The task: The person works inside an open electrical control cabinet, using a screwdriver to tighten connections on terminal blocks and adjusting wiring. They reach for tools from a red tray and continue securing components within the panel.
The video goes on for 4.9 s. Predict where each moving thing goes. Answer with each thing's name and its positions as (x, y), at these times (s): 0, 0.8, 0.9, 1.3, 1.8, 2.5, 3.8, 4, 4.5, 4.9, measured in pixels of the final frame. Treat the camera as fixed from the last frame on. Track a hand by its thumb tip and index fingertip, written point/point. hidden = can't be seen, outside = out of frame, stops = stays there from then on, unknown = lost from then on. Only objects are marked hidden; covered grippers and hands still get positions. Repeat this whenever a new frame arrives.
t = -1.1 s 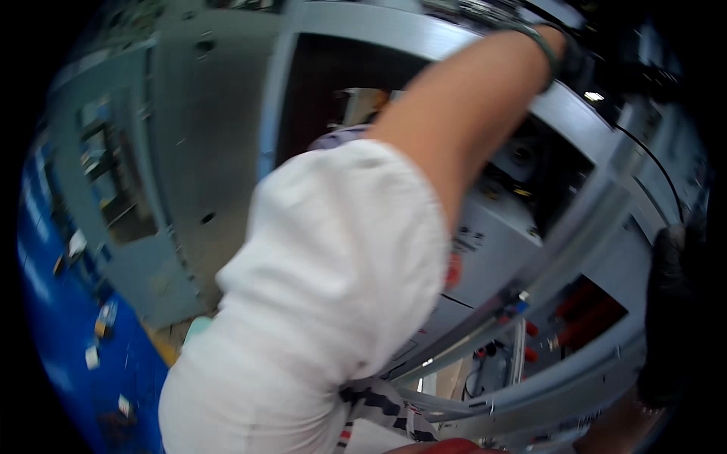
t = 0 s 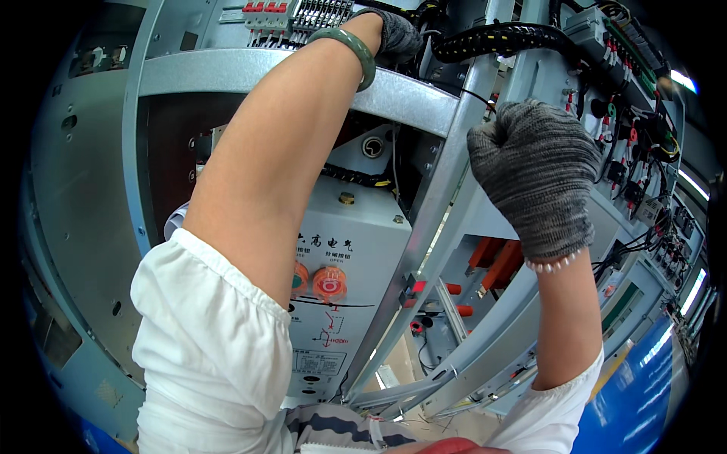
black cable tie: (463, 92) (439, 76) (440, 76) (438, 74) (425, 65) hidden hidden hidden hidden hidden
left hand: (404, 43)/(397, 36) (398, 47)/(391, 43) (398, 50)/(390, 46) (398, 37)/(391, 36) (395, 35)/(387, 33) (403, 42)/(396, 34) (381, 47)/(391, 50) (399, 50)/(409, 52) (409, 56)/(418, 52) (414, 64)/(420, 60)
right hand: (472, 134)/(487, 151) (459, 97)/(476, 107) (458, 97)/(474, 105) (454, 94)/(472, 99) (438, 85)/(458, 91) (448, 92)/(462, 94) (469, 76)/(475, 83) (459, 73)/(470, 74) (428, 65)/(438, 54) (438, 62)/(447, 53)

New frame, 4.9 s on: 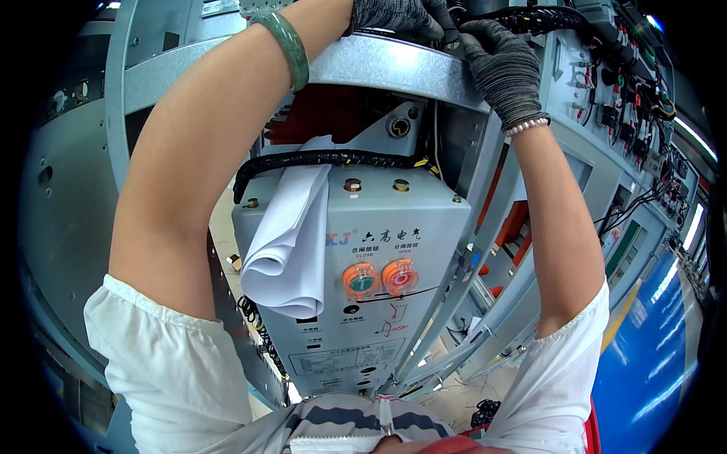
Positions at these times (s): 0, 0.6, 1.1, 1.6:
left hand: (438, 40)/(441, 35) (440, 40)/(439, 29) (451, 44)/(447, 23) (467, 58)/(471, 41)
right hand: (460, 36)/(465, 27) (461, 37)/(457, 27) (458, 33)/(455, 24) (481, 41)/(483, 24)

